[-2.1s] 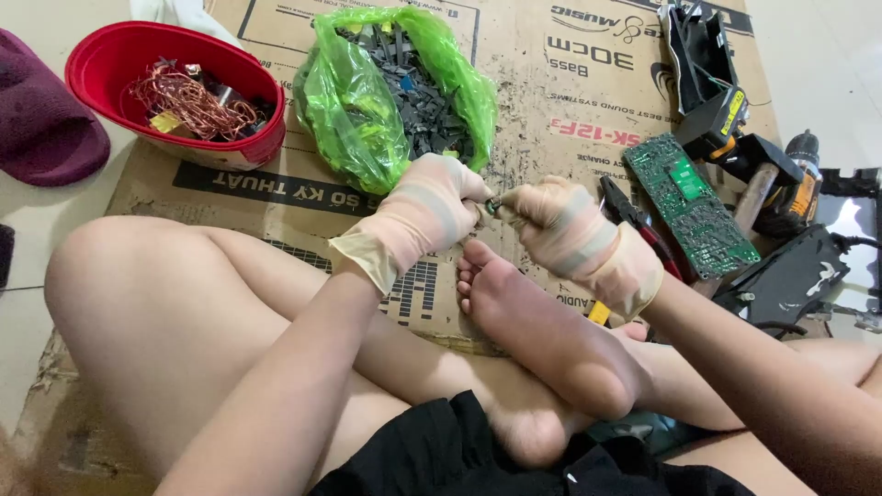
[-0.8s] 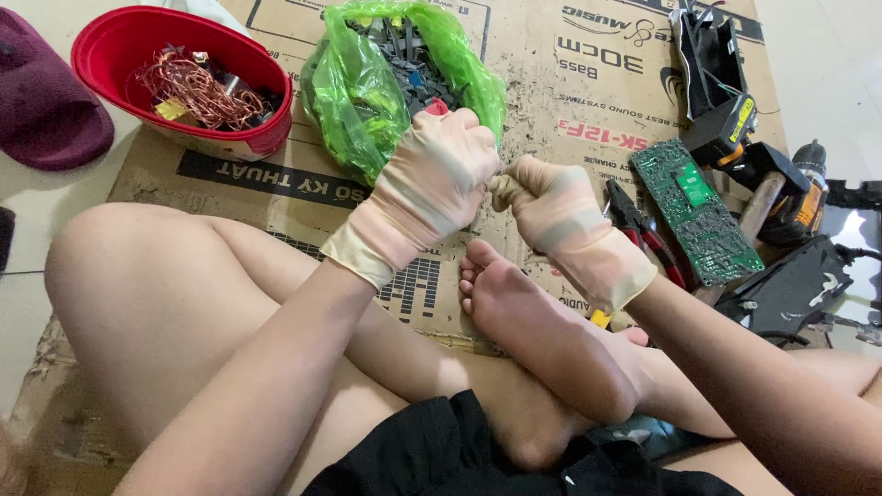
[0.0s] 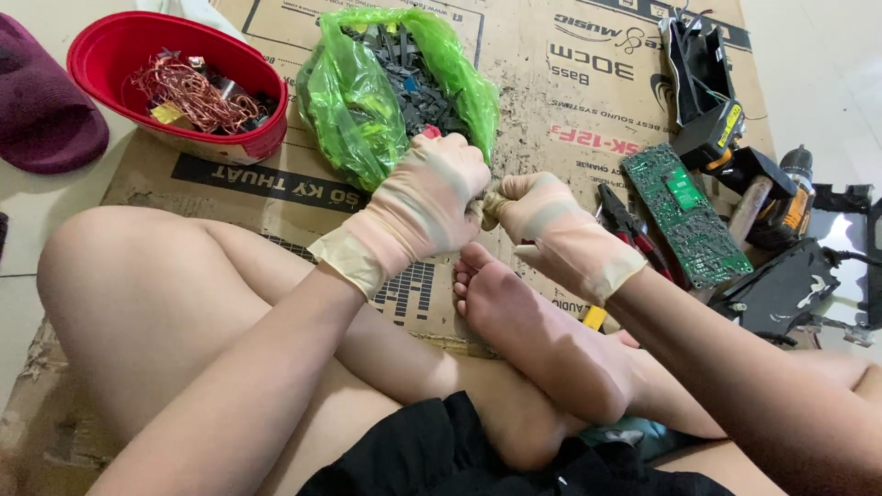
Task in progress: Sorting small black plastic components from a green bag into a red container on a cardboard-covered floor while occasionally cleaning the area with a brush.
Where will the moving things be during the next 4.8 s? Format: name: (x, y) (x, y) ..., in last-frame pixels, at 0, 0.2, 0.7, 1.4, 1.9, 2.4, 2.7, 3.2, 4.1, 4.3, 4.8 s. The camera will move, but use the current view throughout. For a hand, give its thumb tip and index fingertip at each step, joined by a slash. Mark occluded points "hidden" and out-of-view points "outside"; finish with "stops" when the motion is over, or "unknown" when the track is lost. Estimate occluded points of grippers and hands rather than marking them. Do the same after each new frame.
small copper-wire coil component: (481, 204) (488, 205) (462, 151) (425, 112) (435, 117) (416, 115) (432, 129) (440, 135) (442, 126) (446, 126) (451, 148)
left hand: (479, 218)/(469, 192) (482, 211)/(480, 186) (461, 154)/(445, 155) (410, 108)/(418, 123) (427, 120)/(444, 120) (412, 113)/(417, 110) (439, 137)/(418, 142) (424, 104)/(423, 117) (414, 92)/(432, 141) (423, 97)/(434, 143) (463, 164)/(449, 167)
right hand: (485, 203)/(488, 223) (513, 230)/(503, 240) (453, 148)/(458, 166) (437, 113)/(425, 103) (442, 102)/(440, 121) (418, 99)/(410, 107) (425, 122)/(431, 140) (445, 152)/(452, 157) (470, 133)/(457, 126) (483, 135)/(462, 127) (450, 136)/(457, 159)

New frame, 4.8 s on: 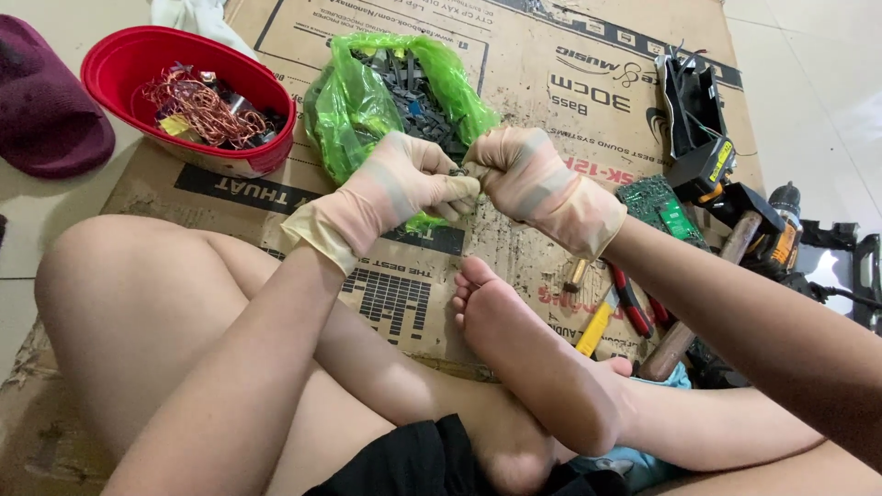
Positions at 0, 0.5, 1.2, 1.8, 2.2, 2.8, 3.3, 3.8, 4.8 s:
small copper-wire coil component: (463, 169) (460, 186) (453, 121) (448, 132) (456, 162) (432, 158) (445, 151) (457, 154) (427, 144)
left hand: (475, 186)/(460, 189) (443, 180)/(439, 182) (410, 128)/(408, 122) (443, 137)/(448, 152) (457, 189)/(441, 172) (434, 162)/(433, 157) (442, 152)/(443, 160) (449, 160)/(450, 169) (423, 119)/(439, 102)
right hand: (462, 158)/(468, 180) (471, 198)/(459, 200) (462, 116)/(458, 138) (455, 143)/(440, 134) (453, 152)/(456, 160) (434, 134)/(415, 123) (472, 149)/(453, 135) (450, 158)/(450, 157) (445, 155)/(427, 150)

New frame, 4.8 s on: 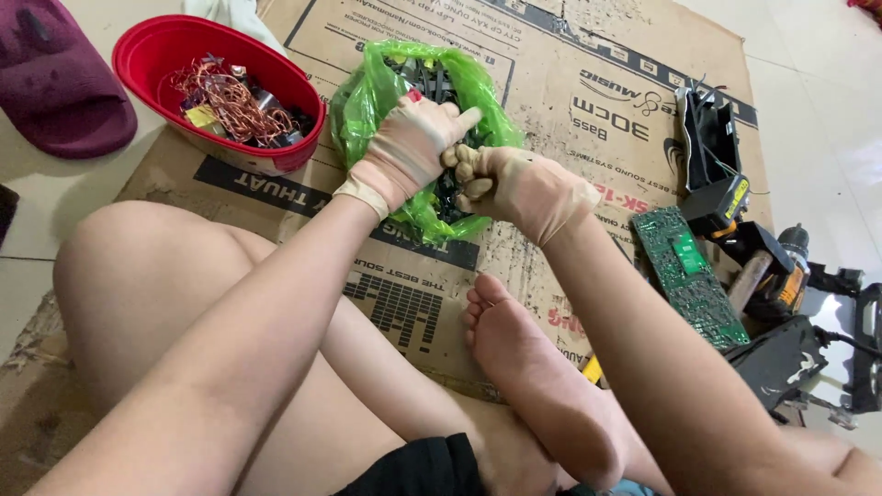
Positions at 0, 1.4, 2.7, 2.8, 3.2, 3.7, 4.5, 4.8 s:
small copper-wire coil component: (453, 146) (476, 142) (496, 167) (504, 156) (492, 172) (500, 166) (508, 158) (510, 169)
left hand: (450, 122)/(468, 106) (465, 127)/(471, 120) (483, 158)/(493, 154) (484, 148)/(491, 141) (483, 165)/(480, 163) (487, 167)/(492, 158) (505, 157)/(487, 177) (492, 164)/(480, 183)
right hand: (473, 159)/(456, 153) (499, 137)/(498, 149) (515, 159)/(518, 175) (528, 147)/(519, 160) (492, 181)/(497, 186) (515, 153)/(523, 160) (534, 152)/(512, 164) (526, 169)/(521, 187)

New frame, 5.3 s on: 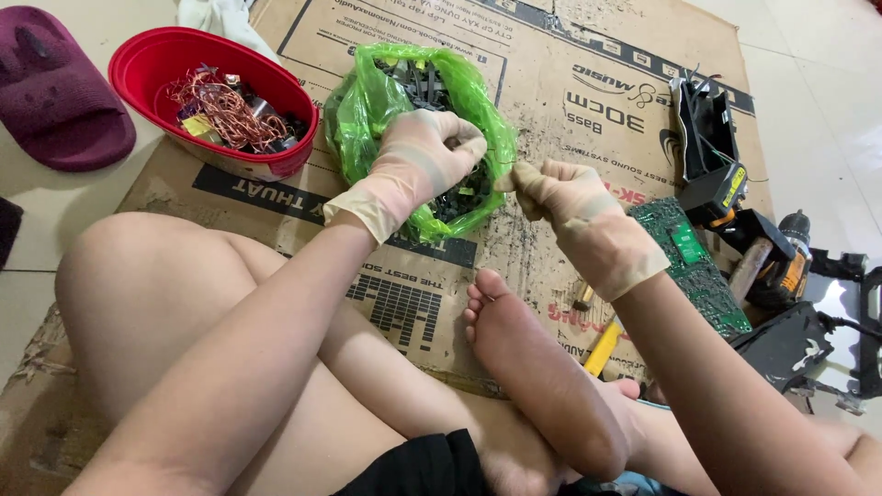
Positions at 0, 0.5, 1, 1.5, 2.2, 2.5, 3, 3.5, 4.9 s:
small copper-wire coil component: (502, 165) (501, 161) (499, 171) (489, 148) (506, 155) (505, 159) (522, 181) (519, 177) hidden
left hand: (484, 148)/(479, 142) (502, 152)/(485, 153) (503, 163)/(493, 152) (500, 116)/(484, 136) (513, 145)/(512, 139) (504, 149)/(497, 135) (523, 178)/(522, 168) (523, 173)/(521, 168) (254, 82)/(211, 90)
right hand: (512, 161)/(510, 184) (494, 177)/(497, 190) (488, 183)/(489, 192) (489, 162)/(487, 168) (495, 164)/(503, 174) (496, 184)/(509, 176) (509, 183)/(514, 201) (516, 179)/(515, 196) (534, 217)/(512, 212)

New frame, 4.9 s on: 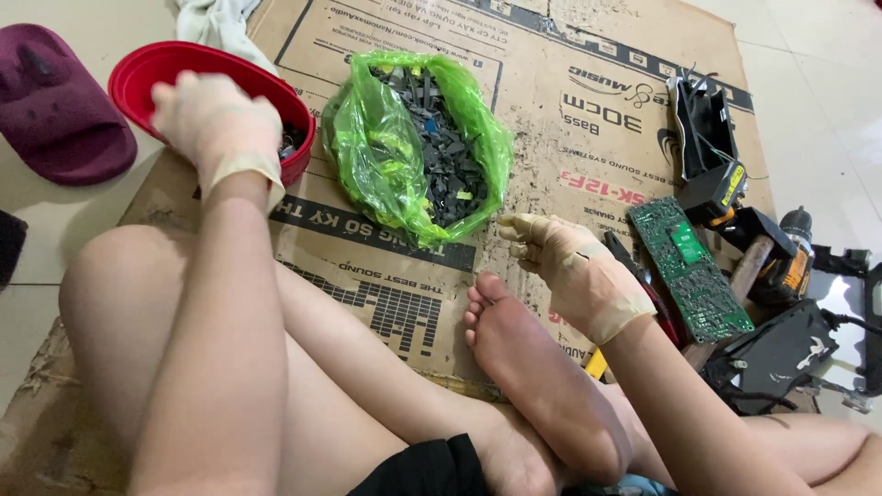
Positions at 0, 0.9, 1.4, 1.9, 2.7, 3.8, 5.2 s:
left hand: (254, 100)/(212, 110) (291, 75)/(280, 72) (569, 136)/(537, 121) (556, 269)/(554, 220) (499, 319)/(480, 322) (466, 335)/(458, 344) (405, 241)/(390, 236)
right hand: (528, 225)/(507, 220) (627, 270)/(614, 260) (582, 155)/(502, 148) (636, 206)/(559, 216) (614, 298)/(601, 314) (547, 309)/(540, 305) (658, 320)/(654, 326)

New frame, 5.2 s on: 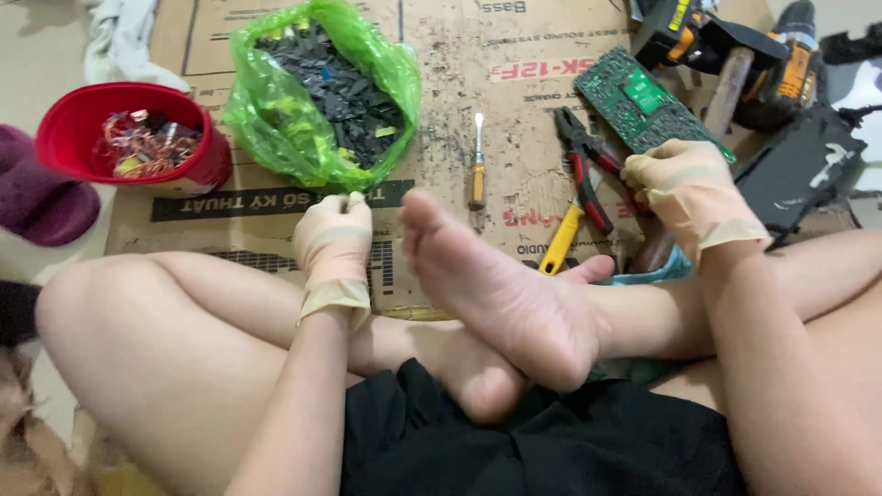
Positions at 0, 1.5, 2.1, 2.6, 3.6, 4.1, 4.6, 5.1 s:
green circuit board: (648, 113) (630, 117) (531, 80) stops
wooden-handled hammer: (725, 99) (725, 99) (725, 99) (634, 90) (707, 85) (715, 91) stops
orange-handled paintbrush: hidden hidden (620, 131) (689, 99) (713, 84) (682, 131) (675, 141) (680, 147)
red-and-black pliers: (586, 163) (586, 163) (586, 163) (586, 163) (586, 163) (586, 163) (586, 163) (618, 141)
yellow utility knife: (562, 237) (562, 237) (562, 237) (562, 237) (562, 237) (572, 206) (579, 185) (568, 225)
left hand: (360, 197)/(355, 199) (431, 224)/(437, 229) (423, 192)/(435, 204) (497, 171)/(475, 187) (646, 223)/(627, 228) (604, 201)/(586, 203) (603, 202)/(578, 203) (593, 187)/(563, 193)
right hand: (629, 171)/(634, 180) (587, 187)/(625, 184) (611, 154)/(623, 153) (707, 142)/(714, 116) (701, 115)/(719, 101) (704, 122)/(702, 132) (669, 129)/(673, 146) (673, 139)/(677, 147)

